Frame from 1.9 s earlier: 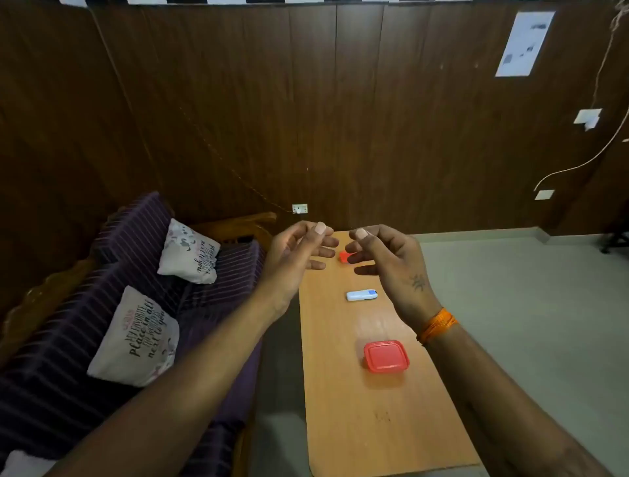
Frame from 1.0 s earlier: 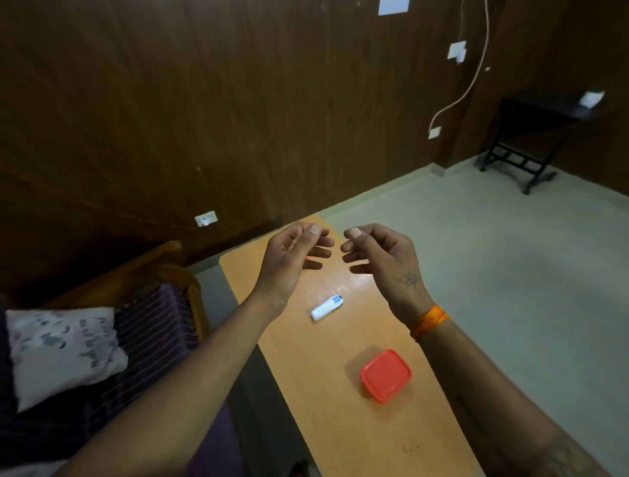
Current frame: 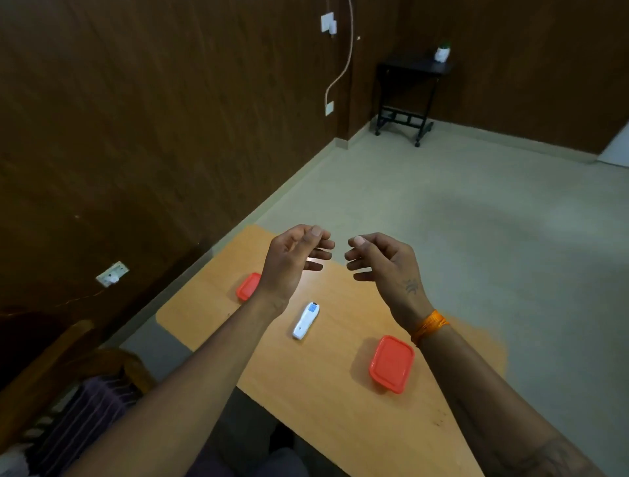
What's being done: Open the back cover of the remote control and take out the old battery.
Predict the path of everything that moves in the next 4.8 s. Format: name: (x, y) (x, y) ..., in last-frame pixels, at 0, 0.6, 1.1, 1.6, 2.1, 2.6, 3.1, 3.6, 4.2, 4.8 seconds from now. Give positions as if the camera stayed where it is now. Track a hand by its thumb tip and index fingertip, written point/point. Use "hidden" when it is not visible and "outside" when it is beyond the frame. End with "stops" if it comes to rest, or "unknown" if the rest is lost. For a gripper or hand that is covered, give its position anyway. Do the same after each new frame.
white remote control: (307, 320) (307, 320) (307, 320) (307, 320) (307, 320) (307, 320) (307, 320) (303, 329) (291, 352) (290, 351)
white battery cover: (302, 329) (302, 329) (302, 329) (302, 329) (302, 329) (302, 329) (300, 331) (298, 342) (282, 366) (281, 367)
left hand: (313, 230)/(326, 237) (281, 226)/(291, 238) (281, 243)/(288, 255) (279, 277)/(280, 286) (289, 308)/(291, 312) (286, 317)/(289, 320) (293, 326)/(300, 322) (292, 336)/(293, 335) (280, 351)/(285, 356) (280, 355)/(283, 354)
right hand: (361, 238)/(351, 246) (323, 236)/(315, 243) (314, 263)/(307, 268) (306, 296)/(301, 298) (315, 324)/(312, 326) (310, 330)/(310, 329) (303, 327)/(306, 329) (295, 337)/(301, 338) (283, 355)/(283, 358) (283, 357)/(284, 358)

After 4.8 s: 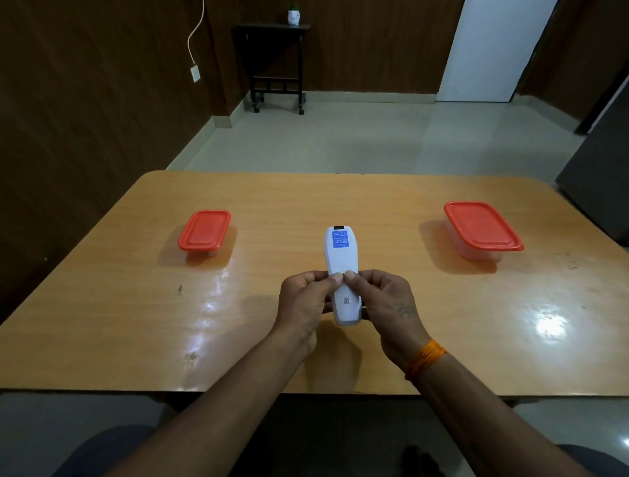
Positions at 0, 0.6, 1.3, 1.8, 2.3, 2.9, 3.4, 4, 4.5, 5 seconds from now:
white remote control: (343, 271) (328, 268) (325, 283) stops
white battery cover: (346, 301) (340, 291) (375, 283) (373, 287) (378, 284) stops
left hand: (338, 276)/(339, 276) (326, 268)/(325, 271) (326, 276)/(317, 283) (319, 276)/(309, 285) (324, 290)/(323, 285) (322, 290)/(319, 284) (323, 291)/(319, 283) (304, 286)/(314, 277) (310, 288)/(319, 281) (308, 294)/(316, 293)
right hand: (348, 273)/(345, 281) (319, 295)/(344, 278) (363, 287)/(384, 281) (362, 285)/(382, 285) (337, 290)/(332, 272) (331, 286)/(329, 271) (332, 286)/(329, 271) (331, 300)/(324, 290) (327, 292)/(321, 288) (331, 303)/(324, 297)

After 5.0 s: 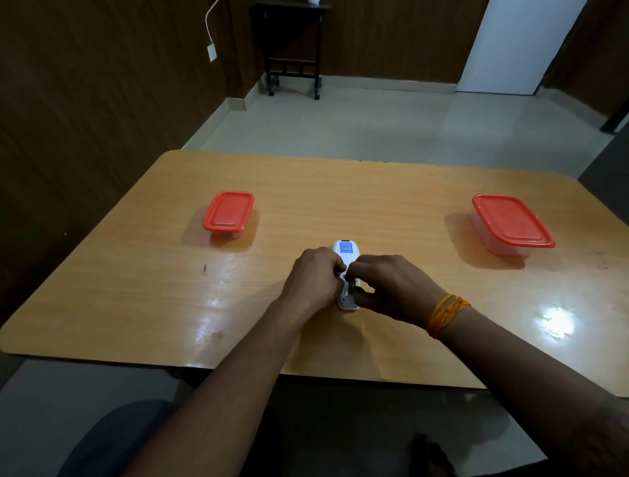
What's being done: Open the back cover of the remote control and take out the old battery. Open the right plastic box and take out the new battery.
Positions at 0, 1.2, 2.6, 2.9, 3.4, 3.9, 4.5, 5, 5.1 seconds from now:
red battery: hidden (357, 275) (435, 311) (434, 314) (433, 319) stops
red battery: (352, 285) (386, 280) (444, 310) (450, 318) stops
large red lid: (512, 220) (512, 220) (512, 220) (512, 220) (512, 220) (513, 220) (485, 231) (459, 232) (467, 227)
large clear plastic box: (502, 246) (502, 246) (502, 246) (502, 246) (502, 246) (509, 248) (463, 252) (446, 254) (447, 254)
left hand: (334, 280)/(341, 280) (367, 274)/(365, 266) (439, 300)/(428, 285) (445, 295)/(437, 280) (505, 259)/(486, 234) (521, 249)/(495, 216) (492, 269)/(436, 213) (475, 266)/(426, 219) (476, 269)/(426, 218)
right hand: (358, 290)/(352, 285) (387, 281)/(388, 282) (442, 299)/(453, 307) (455, 292)/(465, 298) (530, 253)/(533, 255) (544, 262)/(547, 238) (491, 258)/(498, 250) (481, 250)/(473, 249) (491, 240)/(481, 241)

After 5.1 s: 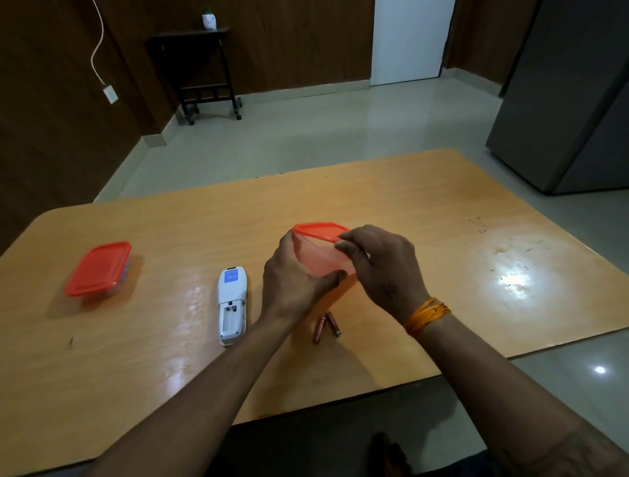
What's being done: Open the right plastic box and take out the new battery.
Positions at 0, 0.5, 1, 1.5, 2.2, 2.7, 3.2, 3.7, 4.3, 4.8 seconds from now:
red battery: (319, 329) (319, 329) (319, 329) (319, 329) (319, 329) (317, 329) (316, 303) hidden hidden (330, 249)
red battery: (333, 324) (333, 324) (333, 324) (333, 324) (333, 324) (331, 319) (335, 282) (344, 264) (355, 245) (355, 245)
large red lid: (322, 231) (322, 232) (382, 216) (410, 259) (406, 271) (401, 273) (401, 273) (401, 273) (401, 273) (411, 271)
large clear plastic box: (322, 260) (323, 259) (332, 250) (345, 234) (342, 240) stops
left hand: (345, 269)/(295, 228) (338, 272)/(292, 230) (342, 280)/(298, 241) (354, 261)/(311, 243) (339, 280)/(304, 243) (323, 329)/(312, 334) (312, 307)/(308, 312) (323, 245)/(322, 241) (342, 233)/(331, 230) (392, 289)/(386, 280)
right hand: (340, 241)/(341, 241) (352, 245)/(349, 238) (403, 214)/(405, 211) (444, 240)/(439, 247) (412, 254)/(425, 247) (326, 325)/(346, 329) (335, 286)/(360, 306) (354, 234)/(362, 231) (391, 237)/(392, 241) (434, 278)/(445, 292)

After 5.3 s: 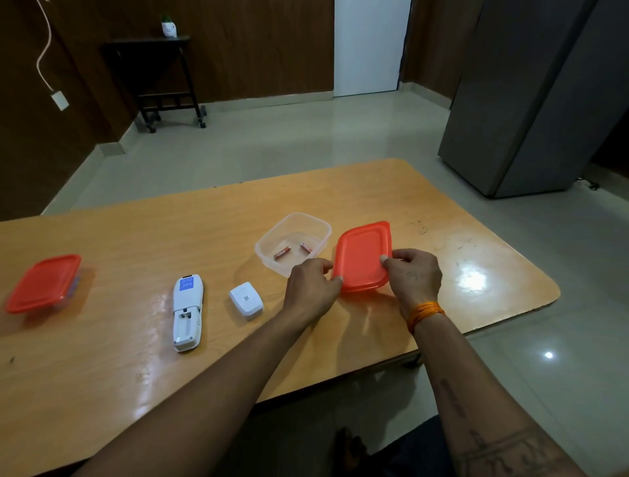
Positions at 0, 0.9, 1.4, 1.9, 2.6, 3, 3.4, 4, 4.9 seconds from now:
large red lid: (362, 257) (286, 255) (285, 228) (290, 238) (286, 238) (284, 236) (276, 243) (275, 267) (275, 280)
large clear plastic box: (293, 244) (293, 244) (293, 244) (277, 264) (275, 271) (278, 280) hidden hidden hidden
left hand: (341, 275)/(332, 263) (264, 257)/(262, 254) (267, 226)/(268, 215) (268, 234)/(270, 230) (258, 228)/(259, 237) (256, 225)/(267, 250) (250, 232)/(265, 262) (242, 226)/(253, 269) (239, 222)/(244, 264)
right hand: (381, 255)/(389, 254) (326, 247)/(323, 235) (308, 238)/(324, 228) (306, 249)/(323, 243) (311, 246)/(314, 247) (298, 231)/(295, 253) (293, 232)/(291, 257) (307, 227)/(303, 269) (292, 231)/(289, 266)

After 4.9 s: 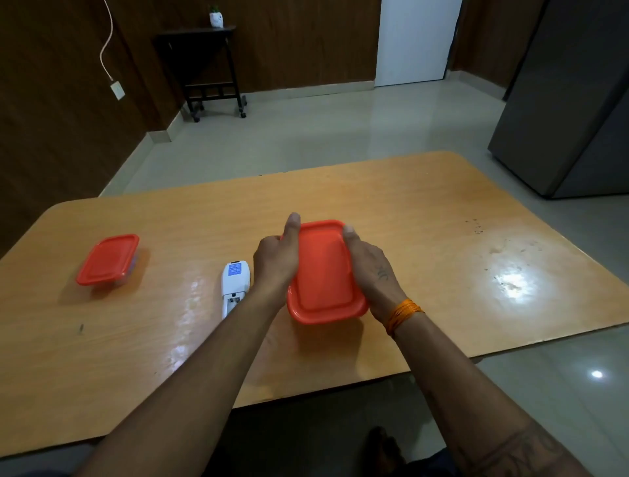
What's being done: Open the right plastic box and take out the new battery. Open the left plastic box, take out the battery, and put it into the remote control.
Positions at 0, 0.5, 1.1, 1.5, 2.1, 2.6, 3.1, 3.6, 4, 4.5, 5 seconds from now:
large red lid: (325, 271) (356, 240) (421, 189) (444, 163) (452, 147) (447, 148) (447, 148) (447, 148) hidden hidden hidden
large clear plastic box: hidden hidden (424, 217) (446, 184) (454, 167) (444, 165) (444, 165) (444, 165) hidden hidden hidden
small red lid: (108, 259) (108, 259) (108, 259) (108, 259) (108, 259) (108, 259) (108, 259) (108, 259) (108, 259) (110, 259) (89, 271)
small clear plastic box: (120, 279) (120, 279) (120, 279) (120, 279) (120, 279) (120, 279) (120, 279) (120, 279) (120, 279) (116, 284) (99, 287)
left hand: (292, 210)/(293, 253) (332, 247)/(328, 256) (412, 211)/(405, 199) (436, 174)/(428, 172) (445, 159)/(433, 159) (429, 168)/(432, 169) (313, 221)/(326, 222) (88, 274)/(108, 274) (51, 280)/(41, 274) (85, 288)/(75, 273) (102, 290)/(63, 276)
right hand: (345, 222)/(337, 258) (384, 224)/(381, 240) (446, 200)/(450, 192) (465, 168)/(470, 166) (475, 156)/(491, 154) (466, 170)/(457, 177) (367, 226)/(354, 233) (170, 265)/(163, 273) (100, 272)/(105, 267) (120, 285)/(118, 274) (78, 281)/(85, 272)

